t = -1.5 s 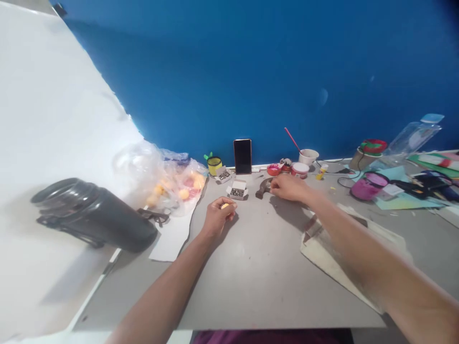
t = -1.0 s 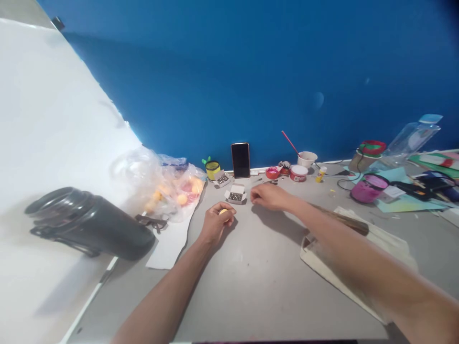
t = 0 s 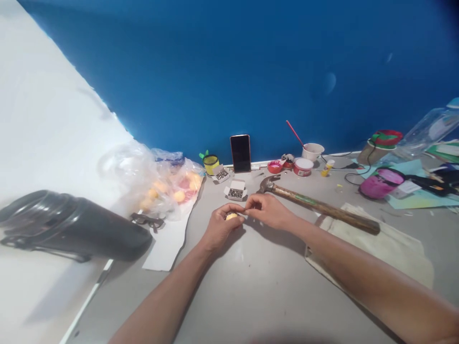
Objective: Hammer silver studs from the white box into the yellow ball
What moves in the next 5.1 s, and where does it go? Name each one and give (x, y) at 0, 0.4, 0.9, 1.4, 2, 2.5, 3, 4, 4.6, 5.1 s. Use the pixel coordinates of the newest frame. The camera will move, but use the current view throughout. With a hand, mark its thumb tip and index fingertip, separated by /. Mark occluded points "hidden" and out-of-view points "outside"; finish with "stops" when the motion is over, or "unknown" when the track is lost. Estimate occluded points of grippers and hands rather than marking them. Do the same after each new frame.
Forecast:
yellow studded ball: (231, 217) (236, 206) (234, 210) (237, 214) (238, 214) (237, 213) (237, 214) (236, 212) (230, 207) (231, 208)
claw hammer with wooden handle: (316, 205) (316, 205) (316, 205) (316, 205) (316, 205) (316, 205) (316, 205) (316, 205) (320, 200) (298, 194)
left hand: (245, 219)/(244, 212) (241, 210)/(239, 197) (244, 217)/(237, 204) (248, 218)/(246, 204) (249, 218)/(248, 208) (248, 217)/(245, 209) (248, 218)/(247, 209) (246, 220)/(244, 205) (238, 210)/(233, 203) (240, 211)/(234, 204)
right hand: (247, 213)/(248, 214) (252, 201)/(258, 199) (246, 209)/(250, 207) (243, 216)/(247, 214) (243, 217)/(247, 216) (244, 216)/(248, 216) (242, 216)/(246, 216) (259, 197)/(262, 199) (277, 188)/(282, 181) (259, 191)/(263, 187)

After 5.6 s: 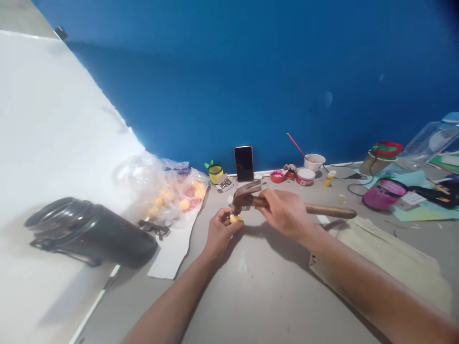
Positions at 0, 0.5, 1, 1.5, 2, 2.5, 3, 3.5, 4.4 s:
claw hammer with wooden handle: (296, 206) (301, 203) (332, 215) (322, 218) stops
left hand: (244, 223)/(237, 216) (243, 223)/(236, 216) (238, 218)/(232, 212) (238, 218)/(233, 212) (237, 219)/(232, 212) (238, 219)/(232, 212) (236, 219)/(230, 210) (245, 228)/(246, 216) (248, 226)/(248, 221)
right hand: (259, 204)/(263, 202) (262, 202)/(265, 199) (281, 209)/(284, 207) (276, 208)/(279, 204) (238, 202)/(235, 204) (239, 203)/(237, 204) (241, 209)/(240, 205) (247, 219)/(249, 218) (245, 225)/(247, 223)

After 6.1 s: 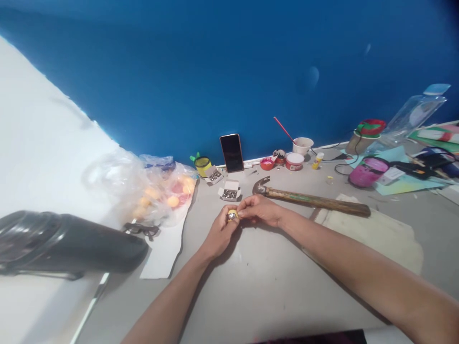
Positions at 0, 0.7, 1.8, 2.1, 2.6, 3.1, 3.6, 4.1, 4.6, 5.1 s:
yellow studded ball: (232, 215) (231, 214) (232, 215) (233, 215) (227, 212) (225, 212) stops
claw hammer with wooden handle: (309, 200) (309, 200) (309, 200) (309, 200) (310, 201) (312, 201) (287, 191) stops
right hand: (237, 216)/(238, 214) (234, 219)/(238, 216) (238, 211)/(237, 214) (235, 213)/(236, 213) (264, 191)/(270, 188) (269, 197)/(274, 193) (249, 193)/(250, 189) (247, 194)/(247, 189) (243, 197)/(245, 198) (247, 192)/(247, 190)

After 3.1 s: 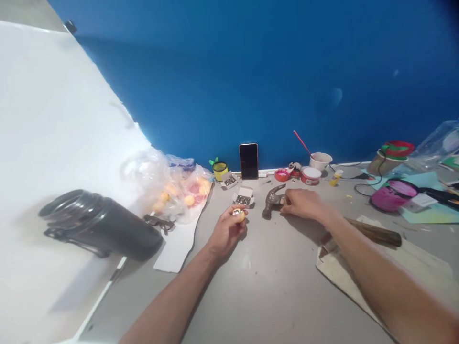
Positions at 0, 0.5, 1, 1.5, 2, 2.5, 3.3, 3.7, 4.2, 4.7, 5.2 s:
claw hammer with wooden handle: (328, 217) (304, 202) (302, 203) (301, 203) (304, 202) (305, 204) (342, 212) (336, 213) (331, 214) stops
left hand: (244, 215)/(244, 208) (248, 221)/(242, 216) (247, 224)/(243, 219) (248, 226)/(245, 219) (249, 225)/(244, 217) (248, 223)/(245, 220) (251, 222)/(249, 213) (251, 219)/(250, 210) (250, 221)/(253, 213) (248, 219)/(252, 212) (253, 223)/(247, 209)
right hand: (282, 208)/(287, 204) (265, 200)/(266, 196) (263, 201)/(263, 196) (259, 202)/(261, 204) (263, 199)/(263, 197) (263, 202)/(262, 198) (286, 201)/(289, 198) (285, 201)/(289, 200) (284, 201)/(289, 202) (284, 200)/(287, 198) (250, 226)/(245, 215)

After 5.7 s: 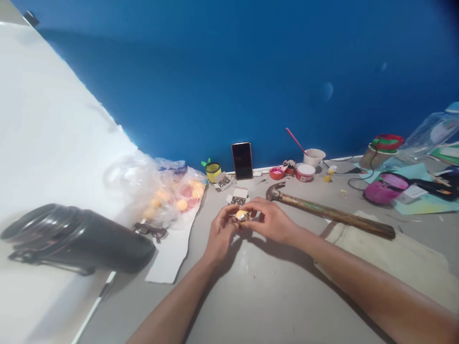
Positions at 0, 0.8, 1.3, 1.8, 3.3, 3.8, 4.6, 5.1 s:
yellow studded ball: (242, 216) (243, 218) (224, 209) (219, 209) (228, 210) (238, 225) stops
left hand: (242, 221)/(240, 208) (242, 217)/(248, 211) (228, 209)/(226, 204) (219, 206)/(222, 202) (230, 209)/(230, 201) (248, 229)/(246, 225) (249, 231)/(243, 233) (249, 230)/(242, 233)
right hand: (245, 223)/(240, 214) (245, 224)/(236, 214) (257, 204)/(254, 206) (240, 199)/(238, 201) (239, 206)/(241, 203) (248, 224)/(248, 223) (242, 230)/(246, 229) (242, 230)/(246, 231)

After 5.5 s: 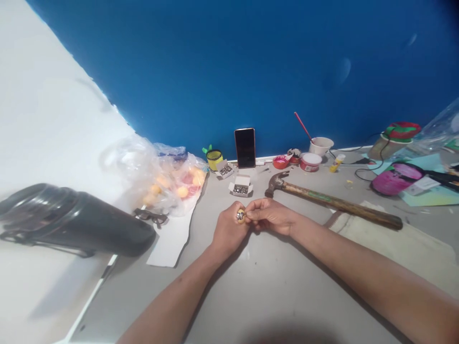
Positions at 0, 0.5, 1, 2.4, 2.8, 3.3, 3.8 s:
yellow studded ball: (241, 215) (241, 216) (241, 216) (238, 209) (230, 206) (231, 207) (234, 211)
claw hammer with wooden handle: (328, 201) (328, 201) (328, 201) (328, 201) (331, 202) (323, 192) (301, 197)
left hand: (250, 218)/(243, 220) (249, 217)/(244, 220) (248, 217)/(241, 221) (246, 208)/(246, 208) (240, 207)/(239, 207) (243, 208)/(239, 205) (242, 213)/(240, 211)
right hand: (244, 216)/(247, 217) (244, 217)/(247, 217) (243, 218)/(247, 215) (272, 185)/(275, 186) (286, 190)/(291, 188) (273, 183)/(276, 173) (260, 194)/(257, 189)

